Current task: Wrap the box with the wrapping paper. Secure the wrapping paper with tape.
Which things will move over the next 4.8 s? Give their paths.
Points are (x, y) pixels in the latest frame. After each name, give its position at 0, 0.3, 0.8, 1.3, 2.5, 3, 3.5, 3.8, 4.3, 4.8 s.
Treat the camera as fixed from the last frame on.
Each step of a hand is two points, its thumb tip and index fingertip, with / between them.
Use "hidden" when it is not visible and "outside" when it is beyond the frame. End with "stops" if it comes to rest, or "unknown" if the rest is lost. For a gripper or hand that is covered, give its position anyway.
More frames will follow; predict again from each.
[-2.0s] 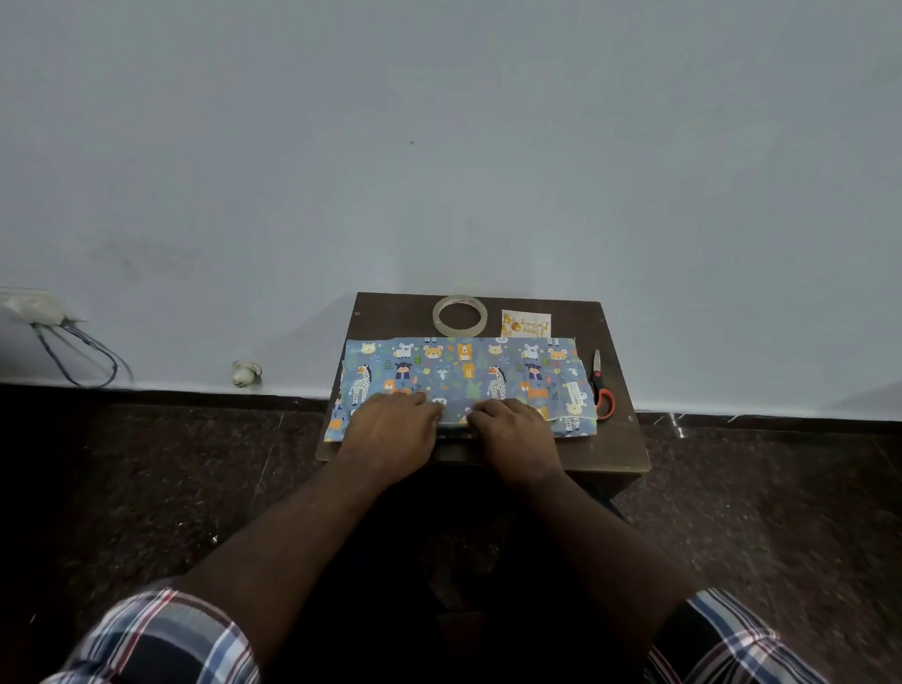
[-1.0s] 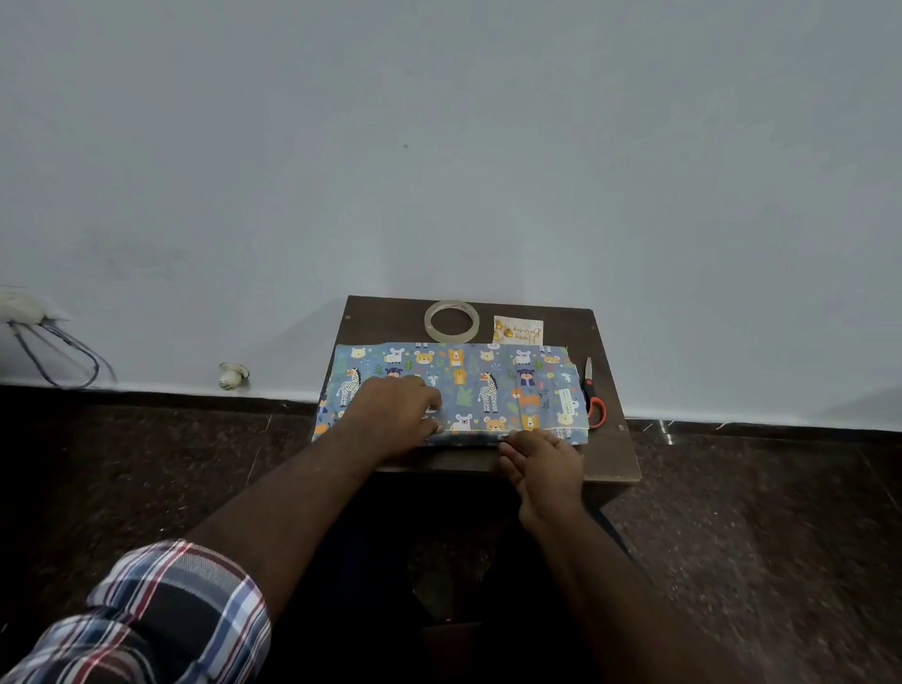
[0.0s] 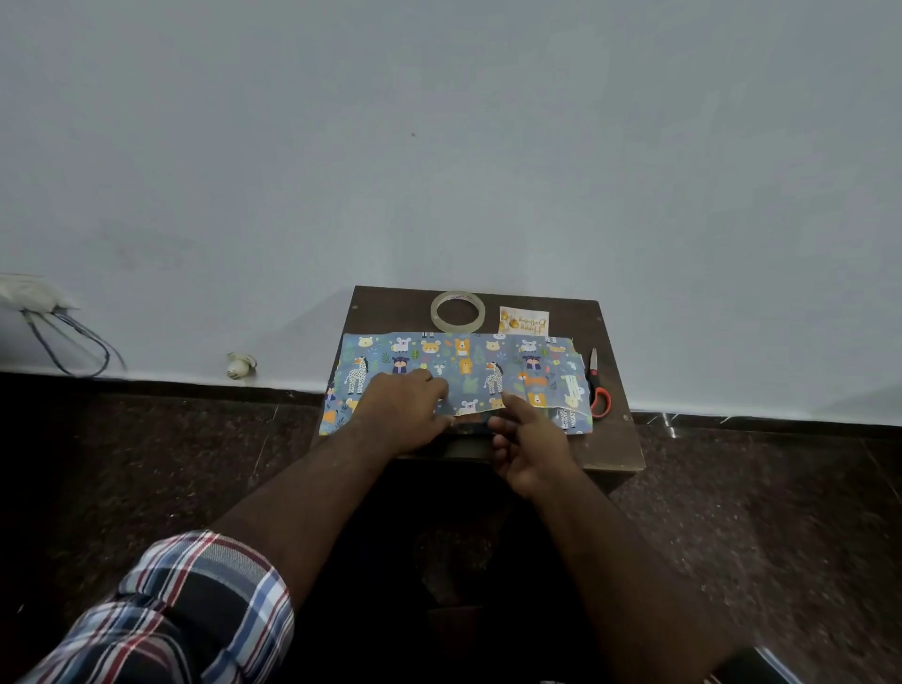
roll of clear tape: (458, 313) (458, 313) (458, 313) (458, 313) (458, 313) (452, 310) (460, 301) (479, 344) (456, 386) (451, 382)
left hand: (456, 412)/(444, 389) (449, 392)/(441, 379) (450, 400)/(441, 398) (446, 403)/(448, 399) (442, 371)/(439, 355) (446, 376)/(441, 358) (440, 375)/(441, 356) (430, 375)/(433, 358) (435, 338)/(439, 322) (441, 325)/(447, 325)
right hand: (499, 399)/(493, 409) (496, 380)/(485, 379) (454, 449)/(459, 397) (459, 449)/(459, 408) (459, 393)/(474, 400) (475, 321)/(468, 316) (464, 328)/(462, 318) (481, 369)/(476, 363) (459, 418)/(450, 408) (454, 404)/(448, 399)

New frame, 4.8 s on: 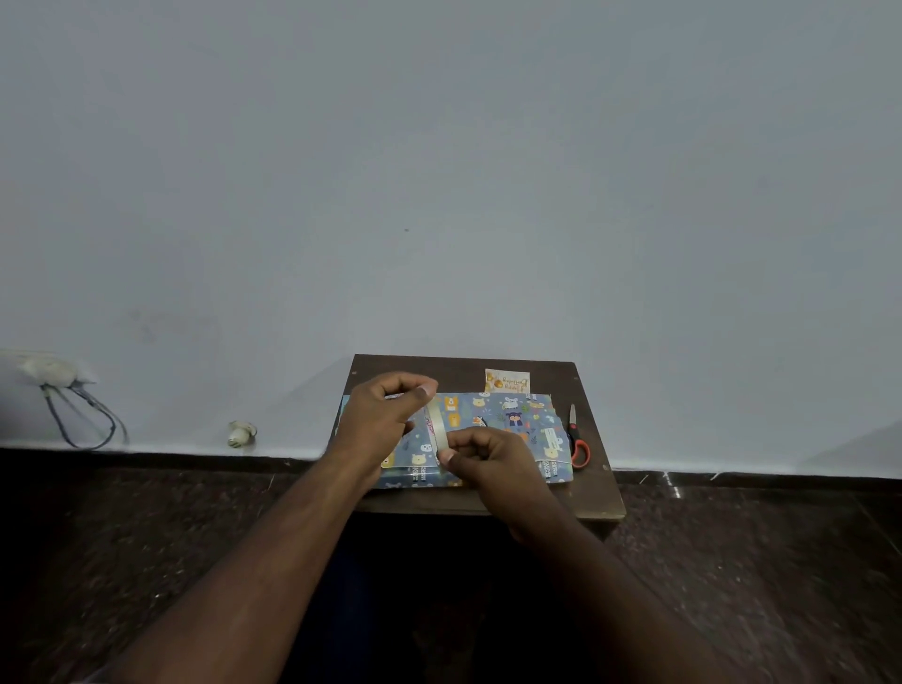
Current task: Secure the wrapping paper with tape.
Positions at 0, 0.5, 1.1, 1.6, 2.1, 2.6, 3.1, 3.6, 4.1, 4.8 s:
roll of clear tape: (438, 430) (442, 430) (445, 429) (476, 447) (468, 448) (457, 450) (449, 444) (445, 447) (424, 446) (423, 440)
red and black scissors: (576, 439) (576, 439) (576, 439) (575, 434) (572, 431) (520, 398) (494, 406) (494, 402) (489, 402) (473, 438)
left hand: (430, 382)/(434, 382) (435, 374)/(441, 370) (444, 411)/(442, 372) (475, 406)/(478, 372) (469, 409)/(473, 373) (459, 410)/(463, 375) (452, 403)/(452, 367) (450, 404)/(454, 370) (425, 403)/(422, 364) (421, 409)/(404, 366)
right hand: (442, 451)/(437, 446) (445, 438)/(440, 440) (447, 442)/(441, 442) (577, 445)/(584, 453) (569, 430)/(589, 435) (535, 410)/(526, 390) (517, 415)/(498, 405) (517, 407)/(498, 398) (508, 413)/(496, 401) (435, 388)/(434, 374)

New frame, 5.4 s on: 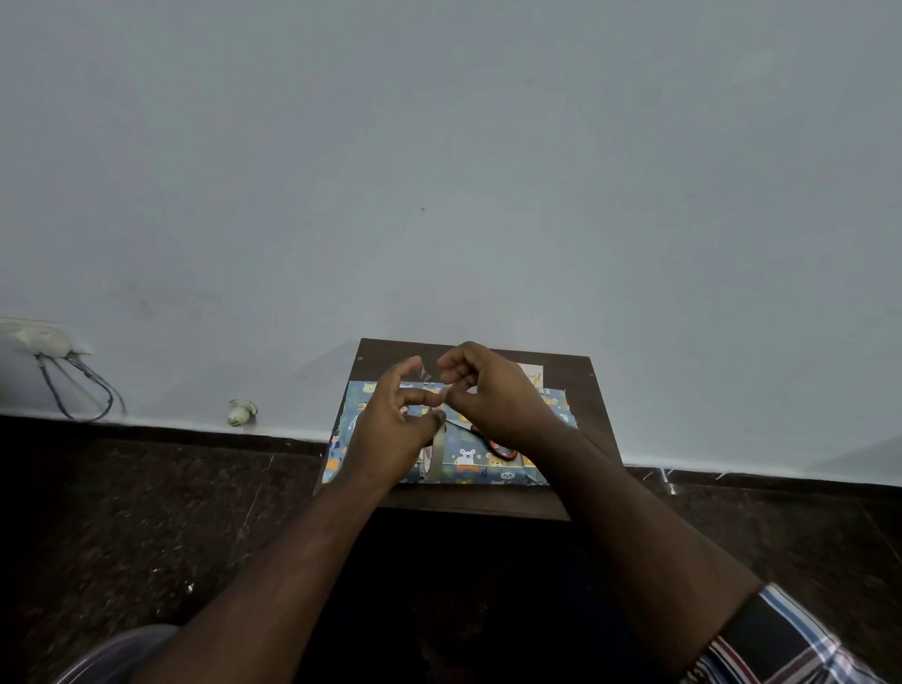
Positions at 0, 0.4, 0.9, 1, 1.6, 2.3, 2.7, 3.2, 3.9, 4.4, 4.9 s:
roll of clear tape: (435, 437) (433, 417) (430, 406) (429, 402) (460, 363) (446, 367) stops
red and black scissors: (485, 439) (485, 439) (485, 439) (485, 439) (485, 439) (483, 432) (465, 361) (454, 364) stops
small piece of clear tape: (424, 374) (413, 370) (408, 373) (403, 368) (415, 376) (431, 391) (434, 393) (445, 395) (508, 422) (493, 430) (514, 433)
left hand: (438, 416)/(419, 360) (444, 406)/(411, 358) (434, 406)/(406, 361) (431, 401)/(401, 358) (429, 401)/(414, 367) (432, 424)/(429, 386) (427, 428)/(432, 387) (433, 431)/(443, 389) (451, 450)/(456, 410) (455, 460)/(451, 468) (449, 479)/(458, 446)
right hand: (448, 387)/(442, 368) (450, 393)/(447, 379) (448, 406)/(457, 394) (441, 407)/(455, 394) (480, 376)/(465, 371) (491, 456)/(476, 426) (469, 374)/(470, 370) (462, 395)/(463, 386) (509, 424)/(512, 418) (495, 467)/(494, 422) (516, 478)/(514, 427)

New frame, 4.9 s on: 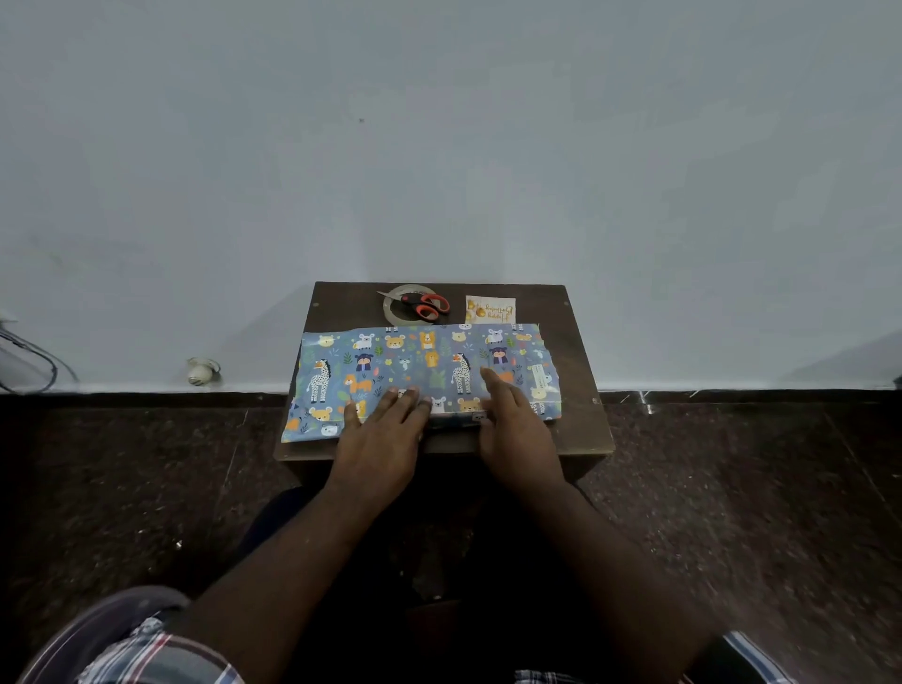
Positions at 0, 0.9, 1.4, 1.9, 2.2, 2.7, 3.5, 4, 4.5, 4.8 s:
small piece of clear tape: (483, 372) (478, 417) stops
left hand: (417, 425)/(425, 390) (452, 447)/(468, 394) (443, 450)/(454, 392) (438, 448)/(454, 391) (442, 447)/(457, 386) (450, 444)/(467, 388) (452, 447)/(467, 390) (452, 444)/(469, 391) (451, 440)/(468, 390) (436, 439)/(448, 382)
right hand: (487, 418)/(483, 366) (482, 439)/(498, 413) (475, 433)/(485, 413) (478, 421)/(483, 409) (489, 413)/(478, 413) (486, 415)/(480, 413) (473, 418)/(481, 420) (475, 418)/(481, 429) stops

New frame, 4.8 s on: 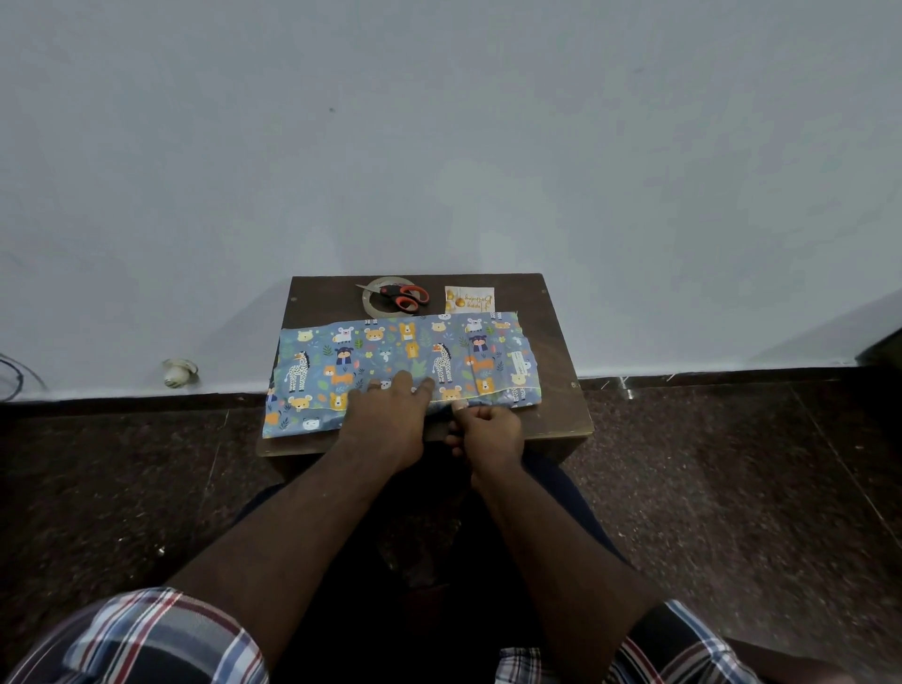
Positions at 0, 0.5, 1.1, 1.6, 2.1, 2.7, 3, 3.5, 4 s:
roll of clear tape: (390, 299) (390, 299) (390, 299) (390, 299) (390, 299) (387, 295) (383, 275) (377, 314) (397, 310)
red and black scissors: (397, 295) (397, 295) (397, 295) (392, 288) (388, 279) (388, 299) (406, 280) (451, 342) (477, 318)
left hand: (418, 427)/(428, 371) (379, 421)/(402, 376) (364, 383)/(379, 359) (379, 330)/(381, 321) (376, 336)/(384, 330) (380, 337)/(388, 331) (378, 341)/(386, 329) (380, 325)/(376, 297) (397, 332)/(398, 294)
right hand: (458, 401)/(458, 416) (458, 420)/(455, 377) (449, 383)/(449, 361) (394, 296)/(397, 284) (384, 290)/(394, 280) (389, 310)/(396, 313) (379, 279)/(383, 285) (402, 330)/(392, 338) (436, 314)/(429, 326)

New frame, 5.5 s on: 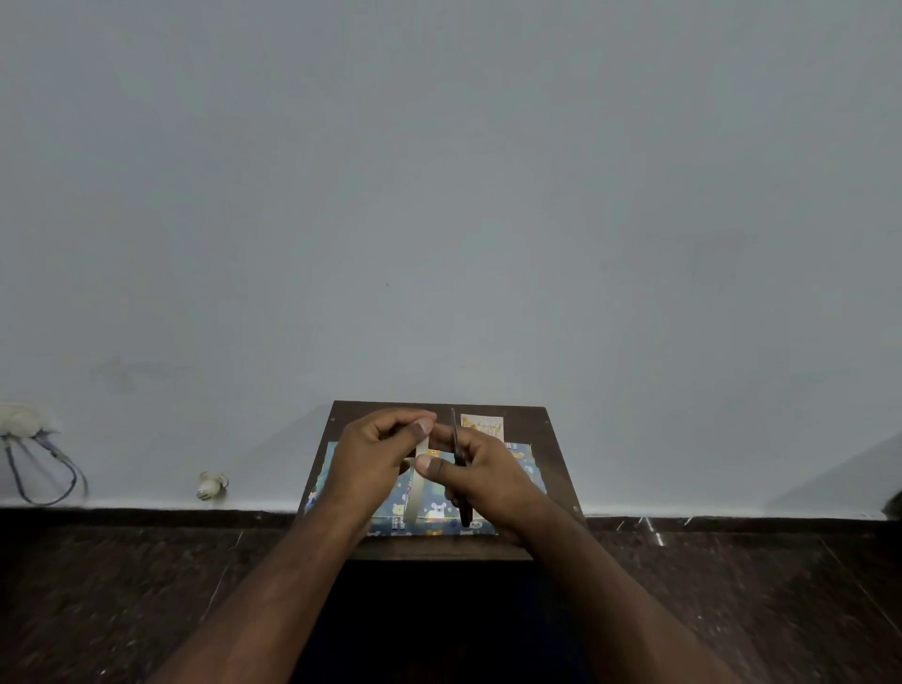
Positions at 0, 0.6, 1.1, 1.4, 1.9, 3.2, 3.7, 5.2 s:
roll of clear tape: (419, 472) (412, 483) (404, 483) (403, 485) (401, 484) (401, 488) (384, 482) (387, 457)
red and black scissors: (461, 468) (483, 455) (447, 474) (448, 475) (443, 452) (451, 442) (446, 467) hidden
small piece of clear tape: hidden hidden hidden hidden hidden hidden (378, 419) (360, 435)
left hand: (425, 420)/(435, 414) (417, 441)/(421, 414) (401, 452)/(413, 424) (402, 452)/(414, 425) (396, 446)/(407, 422) (399, 443)/(410, 417) (376, 443)/(381, 407) (386, 446)/(363, 423)
right hand: (418, 458)/(412, 426) (453, 441)/(467, 444) (440, 479)/(443, 472) (453, 481)/(456, 477) (439, 453)/(447, 450) (467, 443)/(451, 430) (467, 476)/(463, 469) (403, 450)/(411, 440)

